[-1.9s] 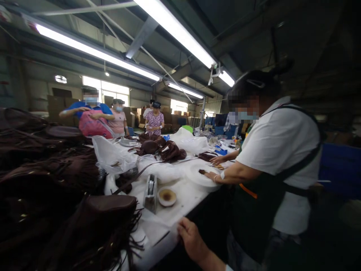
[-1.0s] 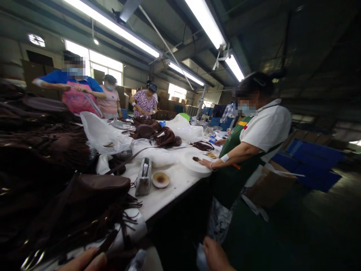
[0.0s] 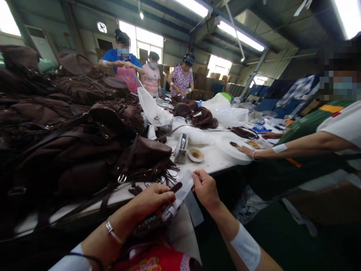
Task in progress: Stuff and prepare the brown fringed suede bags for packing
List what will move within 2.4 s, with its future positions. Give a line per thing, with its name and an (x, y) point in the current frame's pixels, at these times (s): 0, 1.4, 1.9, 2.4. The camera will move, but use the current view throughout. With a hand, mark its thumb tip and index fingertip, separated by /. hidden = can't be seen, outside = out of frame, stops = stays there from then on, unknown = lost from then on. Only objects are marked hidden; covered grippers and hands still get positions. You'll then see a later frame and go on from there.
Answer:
translucent white strap sleeve: (184, 188) hidden hidden (195, 175)
brown suede bag with strap: (148, 225) (171, 175) hidden hidden
left hand: (176, 195)/(173, 204) (177, 180)/(171, 190) unknown

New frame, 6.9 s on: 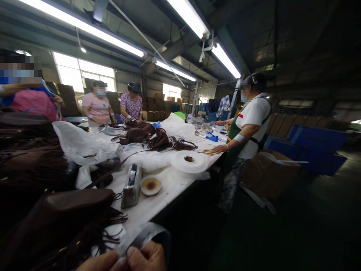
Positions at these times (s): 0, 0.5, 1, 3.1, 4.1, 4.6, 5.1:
translucent white strap sleeve: hidden hidden (106, 270) (138, 243) (117, 211) outside (46, 270)

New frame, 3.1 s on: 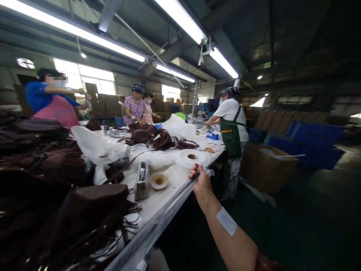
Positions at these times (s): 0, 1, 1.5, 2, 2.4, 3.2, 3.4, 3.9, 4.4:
translucent white strap sleeve: (155, 224) (142, 194) (105, 231) (97, 233) (113, 230) (144, 228) (144, 232) (142, 233) (136, 232)
right hand: (199, 164)/(197, 166) (140, 227)/(137, 215) unknown

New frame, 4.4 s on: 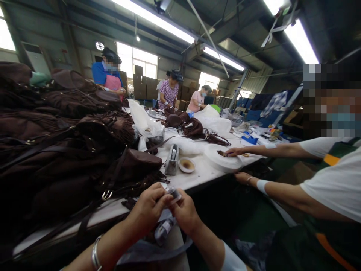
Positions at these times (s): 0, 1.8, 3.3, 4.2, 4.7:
translucent white strap sleeve: (173, 195) (178, 199) (185, 198) (189, 209) (177, 223)
brown suede bag with strap: (152, 237) hidden hidden (167, 236) (155, 245)
left hand: (171, 196)/(166, 209) (177, 202)/(179, 206) (187, 202)/(183, 211) (184, 195)/(188, 194) (177, 202)/(177, 210)
right hand: (168, 199)/(169, 195) (182, 190)/(180, 199) (192, 194)/(191, 179) (195, 193)/(191, 193) (189, 203)/(183, 200)

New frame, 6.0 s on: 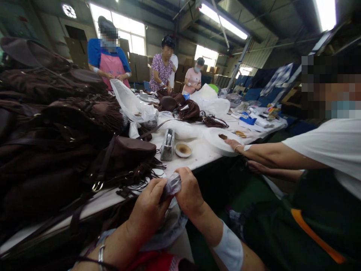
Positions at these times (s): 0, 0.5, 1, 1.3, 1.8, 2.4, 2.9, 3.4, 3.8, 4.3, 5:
translucent white strap sleeve: (172, 186) (174, 185) (173, 185) (173, 182) (176, 177) (180, 160) (166, 157) (167, 152) (164, 159) (159, 166) (152, 170)
brown suede bag with strap: (164, 224) (163, 226) (162, 228) (162, 229) (159, 229) (140, 225) (129, 222) (124, 227) (122, 229) (119, 247) (115, 245)
left hand: (169, 192)/(172, 182) (169, 189)/(172, 185) (174, 190)/(172, 189) (167, 186)/(169, 187) (173, 182)/(174, 182) (178, 169)/(175, 169) (164, 166)/(165, 163) (163, 160)/(159, 162) (163, 168)/(158, 168) (157, 172)/(154, 172) (151, 178)/(150, 175)
right hand: (178, 178)/(174, 173) (176, 178)/(175, 182) (174, 182)/(174, 182) (173, 183)/(172, 177) (182, 173)/(178, 172) (182, 157)/(180, 155) (171, 157)/(168, 153) (166, 156)/(169, 149) (168, 159)/(167, 159) (160, 168)/(158, 158) (154, 172)/(152, 160)

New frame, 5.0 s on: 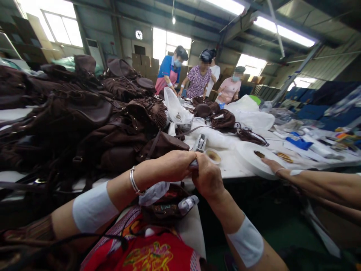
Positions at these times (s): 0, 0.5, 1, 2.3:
translucent white strap sleeve: (193, 163) (184, 165) (176, 177) (167, 183)
brown suede bag with strap: (164, 207) (166, 206) (159, 212) (167, 202)
left hand: (193, 168)/(192, 166) (181, 170)/(184, 168) (171, 180)/(174, 178) (163, 176)/(166, 181)
right hand: (195, 165)/(194, 155) (185, 170)/(185, 163) unknown

